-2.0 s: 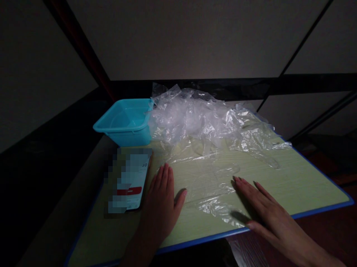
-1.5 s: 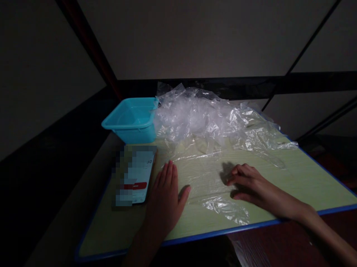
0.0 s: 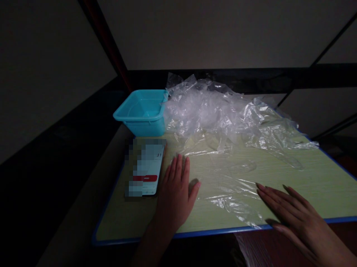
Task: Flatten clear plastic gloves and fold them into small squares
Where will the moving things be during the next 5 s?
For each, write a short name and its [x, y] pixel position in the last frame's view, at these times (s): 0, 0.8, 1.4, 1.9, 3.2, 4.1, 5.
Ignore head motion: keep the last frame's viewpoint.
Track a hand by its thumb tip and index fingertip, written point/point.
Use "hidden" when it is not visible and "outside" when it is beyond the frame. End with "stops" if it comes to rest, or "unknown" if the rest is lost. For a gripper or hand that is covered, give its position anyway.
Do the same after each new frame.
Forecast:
clear plastic glove: [216, 187] [217, 184] [215, 185] [217, 184] [220, 181] [223, 183] [219, 182]
left hand: [198, 181]/[189, 160] [307, 255]/[280, 194] [286, 245]/[260, 188] [238, 228]/[228, 181] [231, 220]/[234, 183] [261, 192]/[243, 166] [198, 182]/[197, 164]
right hand: [269, 223]/[259, 194] [269, 225]/[258, 200] [269, 222]/[260, 195] [270, 221]/[260, 194] [251, 211]/[252, 181] [251, 211]/[251, 182] [256, 212]/[258, 183]

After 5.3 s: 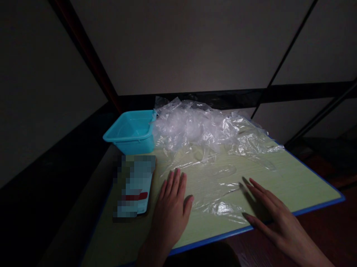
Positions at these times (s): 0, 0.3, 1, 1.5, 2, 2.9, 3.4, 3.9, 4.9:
clear plastic glove: [208, 191] [208, 191] [208, 200] [205, 197] [205, 192] [198, 164] [198, 181] [205, 191] [196, 185]
left hand: [189, 196]/[187, 176] [190, 199]/[188, 179] [197, 211]/[189, 178] [181, 192]/[180, 170] [172, 176]/[174, 172] [162, 143]/[163, 144] [165, 207]/[170, 212] [174, 218]/[179, 216] [171, 219]/[173, 203]
right hand: [250, 213]/[247, 184] [255, 201]/[247, 181] [197, 193]/[188, 168] [216, 167]/[210, 161] [218, 169]/[221, 166] [225, 134]/[224, 137] [252, 191]/[244, 192] [255, 209]/[245, 194] [219, 187]/[219, 192]

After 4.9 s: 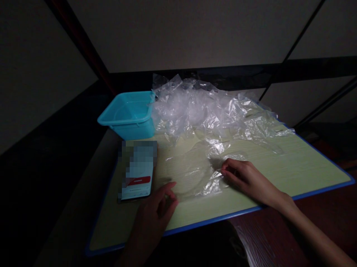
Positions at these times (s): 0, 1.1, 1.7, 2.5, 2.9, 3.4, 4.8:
clear plastic glove: [200, 171] [203, 172] [204, 171] [206, 177] [208, 186] [246, 195] [212, 182]
left hand: [175, 202]/[177, 187] [174, 199]/[175, 184] [220, 216]/[211, 182] [198, 213]/[203, 195] [189, 222]/[200, 209] [174, 210]/[183, 208] [196, 167]/[197, 151]
right hand: [224, 172]/[223, 177] [214, 231]/[204, 188] [214, 230]/[203, 189] [236, 206]/[227, 190] [256, 215]/[238, 208] [323, 182]/[292, 173] [222, 184]/[210, 180]

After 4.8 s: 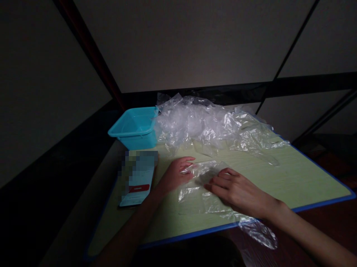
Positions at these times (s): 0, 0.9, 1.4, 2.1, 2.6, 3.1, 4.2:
left hand: [192, 176]/[195, 161] [186, 167]/[198, 157] [199, 180]/[205, 164] [186, 174]/[191, 159] [188, 174]/[192, 161] [187, 174]/[191, 161] [194, 176]/[195, 156]
right hand: [217, 193]/[205, 189] [211, 208]/[200, 191] [209, 209]/[198, 195] [230, 177]/[223, 169] [219, 178]/[213, 164] [238, 143]/[233, 131] [208, 195]/[198, 186]

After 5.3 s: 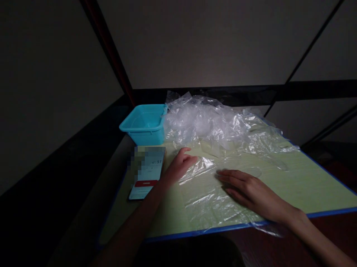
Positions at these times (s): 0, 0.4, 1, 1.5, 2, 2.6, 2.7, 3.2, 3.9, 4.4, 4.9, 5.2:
clear plastic glove: [213, 193] [214, 194] [220, 194] [216, 193] [218, 190] [212, 191] [213, 191] [219, 191] [216, 183] stops
left hand: [197, 158]/[194, 151] [211, 159]/[212, 149] [220, 208]/[220, 180] [214, 199]/[205, 174] [218, 187]/[213, 167] [208, 194]/[196, 171] [206, 193]/[196, 171] [206, 193]/[195, 168] [205, 214]/[219, 197] [208, 215]/[222, 206] [207, 216]/[220, 204] [215, 221]/[228, 208]
right hand: [227, 190]/[215, 177] [227, 196]/[215, 185] [243, 181]/[232, 170] [216, 203]/[208, 168] [214, 198]/[210, 167] [214, 198]/[212, 166] [217, 198]/[215, 165] [259, 220]/[242, 180] [248, 186]/[239, 185] [251, 212]/[236, 189] [248, 237]/[238, 189] [248, 235]/[241, 189]

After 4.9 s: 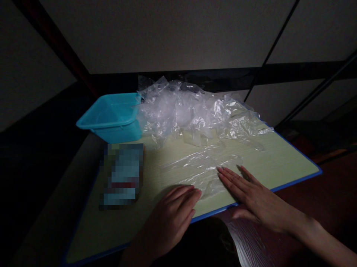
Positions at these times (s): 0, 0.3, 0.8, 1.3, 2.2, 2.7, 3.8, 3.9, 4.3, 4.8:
left hand: [190, 208]/[203, 194] [198, 211]/[210, 196] [228, 235]/[227, 202] [227, 231]/[223, 198] [212, 234]/[215, 197] [232, 201]/[206, 171] [214, 182]/[192, 161] [210, 183]/[190, 161] [181, 186]/[169, 166] [181, 186]/[168, 166]

